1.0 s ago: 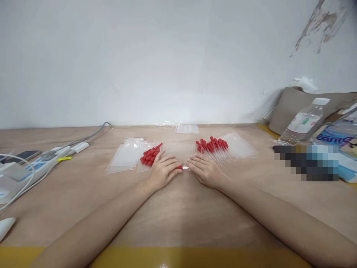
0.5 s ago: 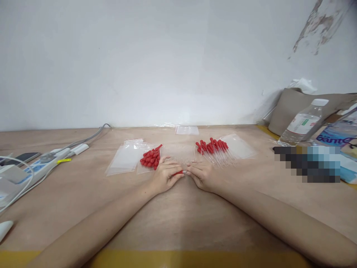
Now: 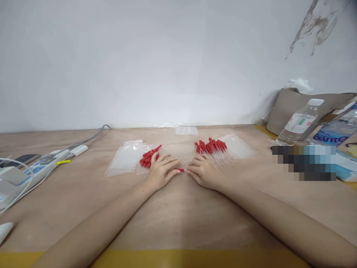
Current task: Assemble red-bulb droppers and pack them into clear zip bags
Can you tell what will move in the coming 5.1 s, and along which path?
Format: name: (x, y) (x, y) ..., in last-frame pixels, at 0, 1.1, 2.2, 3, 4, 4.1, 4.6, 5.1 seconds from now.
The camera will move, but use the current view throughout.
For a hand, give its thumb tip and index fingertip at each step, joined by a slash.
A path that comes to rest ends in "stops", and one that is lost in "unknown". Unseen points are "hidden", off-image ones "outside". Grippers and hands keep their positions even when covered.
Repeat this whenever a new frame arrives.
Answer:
red rubber bulb: (180, 170) (204, 140) hidden hidden hidden hidden hidden hidden
red rubber bulb: (157, 149) (157, 149) (157, 147) (172, 158) (178, 173) stops
clear glass dropper tube: hidden hidden hidden (191, 162) (186, 171) stops
left hand: (179, 170)/(180, 163) (173, 168)/(174, 165) (159, 146)/(155, 145) (174, 159)/(173, 155) (181, 174)/(182, 174) (181, 175)/(182, 174) (179, 172)/(182, 168) (182, 175)/(183, 174)
right hand: (189, 169)/(188, 169) (204, 143)/(205, 142) (195, 150)/(195, 151) (197, 165)/(193, 163) (195, 171)/(185, 170) (195, 171)/(186, 170) (190, 172)/(187, 169) (189, 171)/(189, 173)

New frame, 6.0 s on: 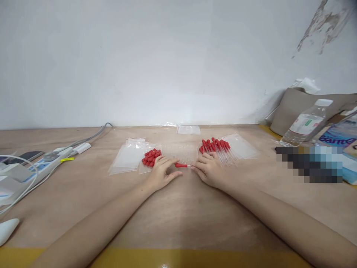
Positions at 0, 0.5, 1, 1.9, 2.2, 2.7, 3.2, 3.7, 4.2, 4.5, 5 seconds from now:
red rubber bulb: (181, 165) (179, 172) (209, 140) hidden hidden hidden hidden hidden hidden hidden hidden
clear glass dropper tube: (191, 166) (188, 172) (214, 150) hidden hidden hidden hidden hidden hidden hidden hidden
red rubber bulb: hidden hidden hidden hidden hidden (155, 157) (176, 166) (180, 167) (181, 168) (181, 169) (180, 172)
clear glass dropper tube: hidden hidden hidden hidden hidden (198, 154) (193, 158) (190, 166) (190, 168) (189, 169) (189, 171)
left hand: (182, 174)/(181, 162) (186, 175)/(186, 171) (175, 168)/(176, 159) (172, 163)/(170, 156) (165, 162)/(159, 156) (160, 159)/(159, 163) (173, 166)/(178, 165) (181, 168)/(183, 167) (182, 170)/(185, 168) (182, 172)/(184, 171) (183, 175)/(183, 173)
right hand: (193, 167)/(192, 168) (189, 172)/(192, 178) (216, 145)/(213, 143) (199, 152)/(202, 155) (199, 154)/(199, 153) (200, 157)/(197, 153) (199, 162)/(193, 159) (194, 167)/(190, 164) (194, 169)/(188, 167) (193, 169)/(188, 168) (192, 170)/(191, 172)

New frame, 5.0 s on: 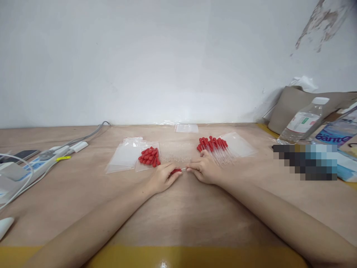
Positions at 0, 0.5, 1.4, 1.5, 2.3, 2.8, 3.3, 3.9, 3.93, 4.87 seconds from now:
red rubber bulb: (177, 170) (176, 169) (176, 172) (176, 170) (208, 142) hidden hidden hidden hidden hidden
clear glass dropper tube: (186, 170) (185, 169) (185, 171) (185, 170) (213, 150) hidden hidden hidden hidden hidden
red rubber bulb: hidden hidden hidden hidden hidden hidden hidden (148, 150) (148, 150) (180, 167)
clear glass dropper tube: hidden hidden hidden hidden hidden hidden hidden (192, 152) (193, 151) (189, 166)
left hand: (180, 173)/(180, 171) (180, 172)/(181, 169) (180, 173)/(182, 173) (180, 172)/(181, 172) (176, 172)/(179, 167) (173, 164)/(172, 161) (155, 152)/(154, 151) (147, 148)/(150, 147) (148, 147)/(151, 146) (182, 169)/(184, 167)
right hand: (189, 168)/(188, 171) (186, 169)/(186, 174) (186, 169)/(190, 177) (186, 169)/(189, 177) (210, 147)/(211, 148) (200, 148)/(202, 151) (188, 149)/(192, 149) (191, 148)/(196, 152) (193, 150)/(196, 153) (195, 169)/(189, 167)

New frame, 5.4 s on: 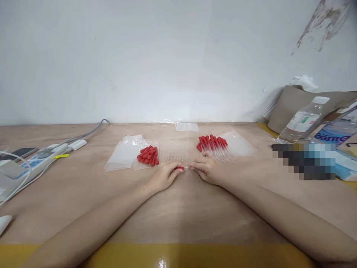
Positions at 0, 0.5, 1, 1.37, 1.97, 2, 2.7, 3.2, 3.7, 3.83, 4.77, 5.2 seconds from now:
red rubber bulb: (180, 168) (181, 171) (184, 162) (201, 140) (189, 144) stops
clear glass dropper tube: (189, 167) (188, 171) (193, 163) (204, 151) hidden hidden hidden hidden hidden hidden hidden hidden
red rubber bulb: hidden hidden hidden hidden hidden hidden (151, 149) (157, 148) (180, 168) (178, 165) (180, 170) (181, 172)
clear glass dropper tube: hidden hidden hidden hidden hidden hidden hidden (192, 151) (190, 165) (190, 166) (188, 170) (188, 172)
left hand: (182, 169)/(184, 169) (183, 172)/(185, 170) (181, 170)/(183, 161) (180, 170)/(183, 162) (179, 167)/(179, 163) (179, 167)/(178, 163) (155, 149)/(150, 152) (158, 147)/(156, 149) (181, 169)/(182, 169) (180, 166)/(182, 166) (184, 172)/(185, 172) (184, 174)/(186, 173)
right hand: (194, 166)/(187, 167) (190, 170)/(190, 172) (194, 162)/(194, 165) (205, 144)/(205, 149) (192, 145)/(195, 149) (191, 146)/(194, 149) (188, 147)/(189, 148) (196, 153)/(194, 151) (194, 168)/(193, 167) (194, 168)/(192, 167) (193, 169)/(190, 169) (189, 171)/(191, 176)

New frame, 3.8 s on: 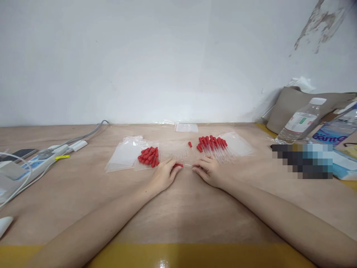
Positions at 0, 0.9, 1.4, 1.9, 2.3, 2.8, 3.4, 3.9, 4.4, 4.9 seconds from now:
red rubber bulb: (179, 165) (181, 171) (182, 173) (190, 153) (194, 144) (193, 144) stops
clear glass dropper tube: (190, 166) (189, 170) (188, 173) (197, 159) (199, 152) hidden hidden hidden hidden hidden
red rubber bulb: hidden hidden hidden hidden hidden hidden (151, 151) (151, 147) (149, 144) (177, 167)
clear glass dropper tube: hidden hidden hidden hidden hidden hidden (194, 145) (200, 148) (198, 153) (191, 160)
left hand: (181, 167)/(183, 166) (185, 172)/(185, 172) (184, 174)/(186, 174) (180, 170)/(182, 159) (179, 170)/(181, 167) (164, 154)/(161, 154) (153, 151)/(152, 151) (149, 150)/(152, 149) (149, 147)/(152, 144) (180, 171)/(181, 165)
right hand: (194, 169)/(193, 168) (194, 169)/(191, 170) (190, 171)/(192, 176) (197, 159)/(199, 164) (194, 145)/(200, 150) (188, 148)/(190, 148) (195, 144)/(196, 147) (206, 154)/(202, 150) (205, 156)/(201, 156) (200, 161)/(194, 159)

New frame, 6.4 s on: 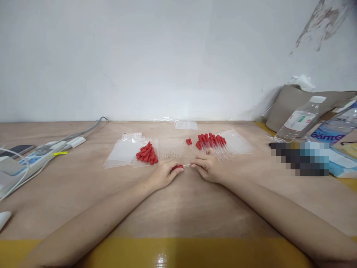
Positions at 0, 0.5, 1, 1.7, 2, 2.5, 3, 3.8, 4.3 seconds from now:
red rubber bulb: (178, 167) (179, 169) (194, 144) (193, 140) stops
clear glass dropper tube: (189, 165) (187, 168) (202, 151) hidden hidden hidden hidden hidden hidden
red rubber bulb: hidden hidden hidden hidden hidden (143, 145) (144, 140) (178, 162) (181, 167)
clear glass dropper tube: hidden hidden hidden hidden hidden hidden (193, 149) (188, 162) (188, 165)
left hand: (183, 168)/(183, 169) (183, 171)/(183, 171) (179, 168)/(181, 158) (179, 168)/(181, 166) (165, 152)/(162, 149) (149, 144)/(147, 145) (146, 141)/(145, 139) (182, 164)/(182, 164) (182, 168)/(185, 169)
right hand: (194, 165)/(190, 166) (189, 167)/(190, 175) (201, 154)/(203, 160) (192, 145)/(197, 148) (184, 146)/(188, 146) (184, 146)/(186, 146) (198, 153)/(196, 151) (194, 165)/(193, 165) (194, 166)/(192, 166)

